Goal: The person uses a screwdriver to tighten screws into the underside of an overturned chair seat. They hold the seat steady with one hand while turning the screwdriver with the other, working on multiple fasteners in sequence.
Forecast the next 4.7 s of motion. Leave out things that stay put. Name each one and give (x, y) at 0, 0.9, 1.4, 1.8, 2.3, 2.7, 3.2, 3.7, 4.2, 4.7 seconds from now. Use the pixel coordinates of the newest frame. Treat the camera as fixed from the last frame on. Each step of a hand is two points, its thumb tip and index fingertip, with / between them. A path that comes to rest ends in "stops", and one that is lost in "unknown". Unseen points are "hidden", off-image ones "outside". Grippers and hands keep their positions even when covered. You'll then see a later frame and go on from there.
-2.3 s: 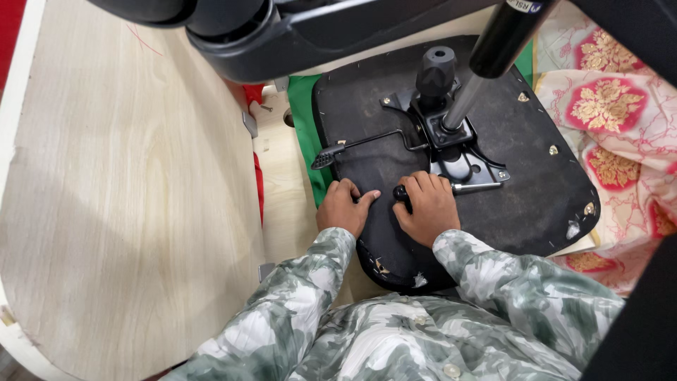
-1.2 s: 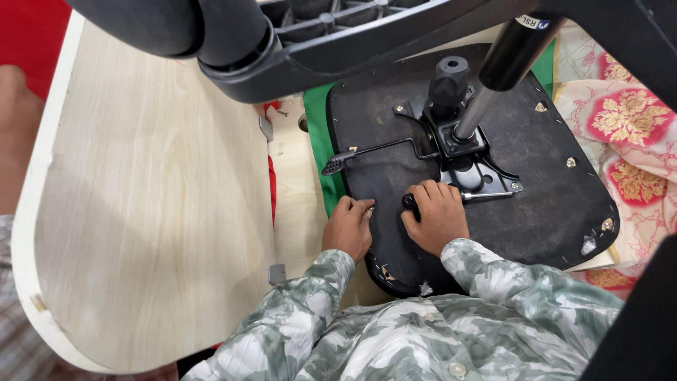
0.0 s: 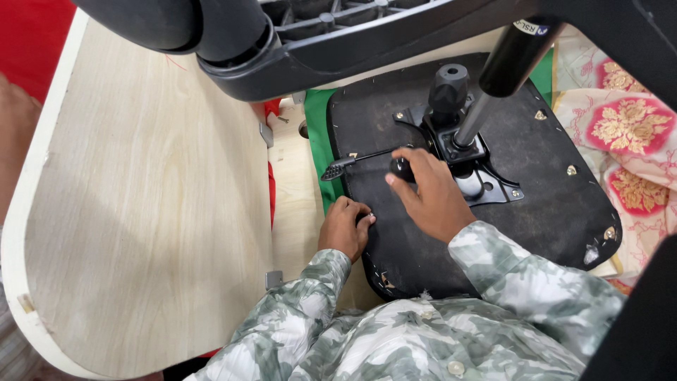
black-handled screwdriver: (415, 176) (372, 175) (373, 177) (367, 179) (368, 176) (372, 176) (369, 182) stops
right hand: (393, 182)/(399, 161) (361, 166)/(361, 150) (361, 169)/(363, 148) (357, 172)/(360, 152) (356, 170)/(355, 147) (357, 172)/(360, 161) (369, 152)/(353, 158) (371, 137)/(356, 146) (361, 155)/(349, 150) (366, 147)/(350, 161)

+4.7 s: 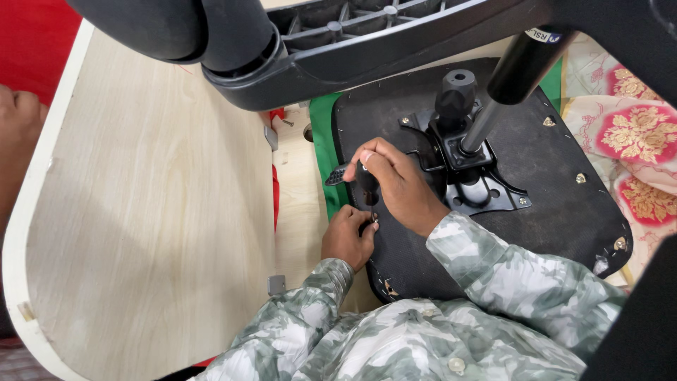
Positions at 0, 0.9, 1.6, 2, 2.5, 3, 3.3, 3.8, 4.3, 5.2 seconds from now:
right hand: (369, 154)/(353, 168) (372, 154)/(356, 155) (370, 150)/(355, 159) (363, 163)/(349, 166) (379, 148)/(363, 155) (365, 155)/(360, 162) (356, 162)/(347, 158) (348, 169)/(338, 170) (366, 158)/(366, 158) (377, 150)/(361, 163)

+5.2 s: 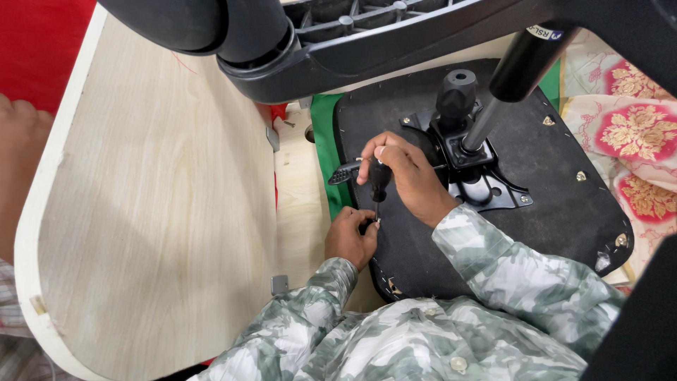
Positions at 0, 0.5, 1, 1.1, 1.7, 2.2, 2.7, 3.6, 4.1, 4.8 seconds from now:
black-handled screwdriver: (379, 187) (416, 172) (460, 198) stops
right hand: (381, 148)/(365, 162) (400, 178)/(404, 160) (408, 213)/(408, 198) stops

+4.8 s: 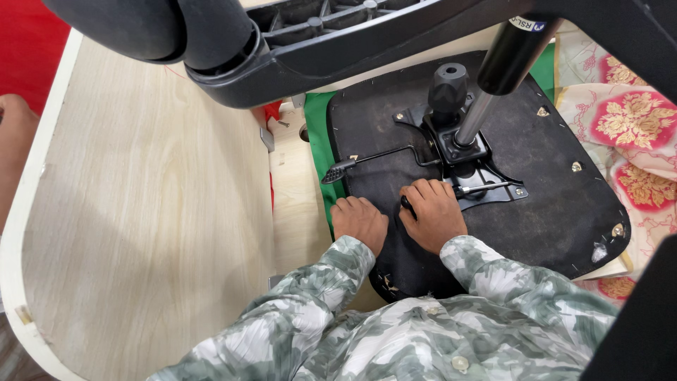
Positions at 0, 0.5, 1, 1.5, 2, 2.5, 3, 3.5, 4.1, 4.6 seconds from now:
left hand: (376, 215)/(358, 217) (377, 211)/(362, 220) (367, 224)/(370, 218) (375, 212)/(361, 213) (368, 225)/(371, 217) (379, 209)/(361, 213) (373, 232)/(379, 221) (384, 215)/(372, 213) (369, 223)/(376, 214) (390, 197)/(373, 200)

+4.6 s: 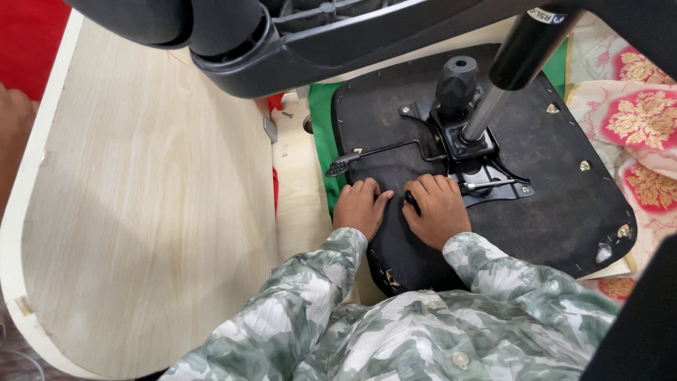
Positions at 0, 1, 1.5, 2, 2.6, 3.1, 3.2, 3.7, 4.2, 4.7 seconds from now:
left hand: (392, 192)/(376, 195) (391, 199)/(373, 204) (387, 213)/(379, 198) (390, 197)/(373, 195) (397, 213)/(373, 200) (364, 214)/(381, 206) (371, 213)/(379, 205) (387, 214)/(376, 204) (370, 211)/(377, 205) (382, 213)/(375, 204)

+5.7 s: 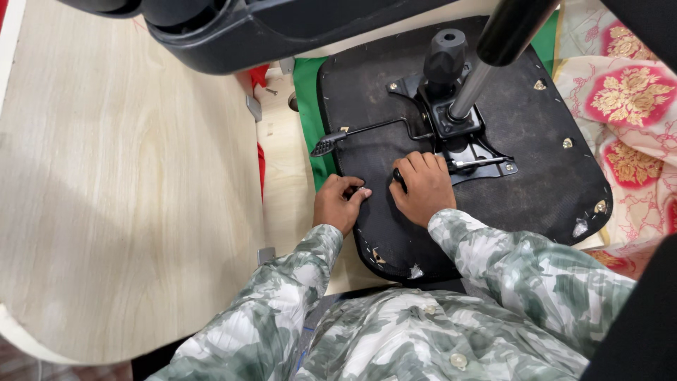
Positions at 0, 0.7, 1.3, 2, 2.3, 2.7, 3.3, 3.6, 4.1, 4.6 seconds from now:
left hand: (369, 193)/(363, 183) (368, 197)/(366, 187) (363, 198)/(367, 189) (371, 195)/(362, 184) (366, 195)/(366, 191) (378, 195)/(354, 194) (373, 195)/(358, 194) (384, 183)/(357, 182) (371, 196)/(366, 186) (384, 202)/(347, 201)

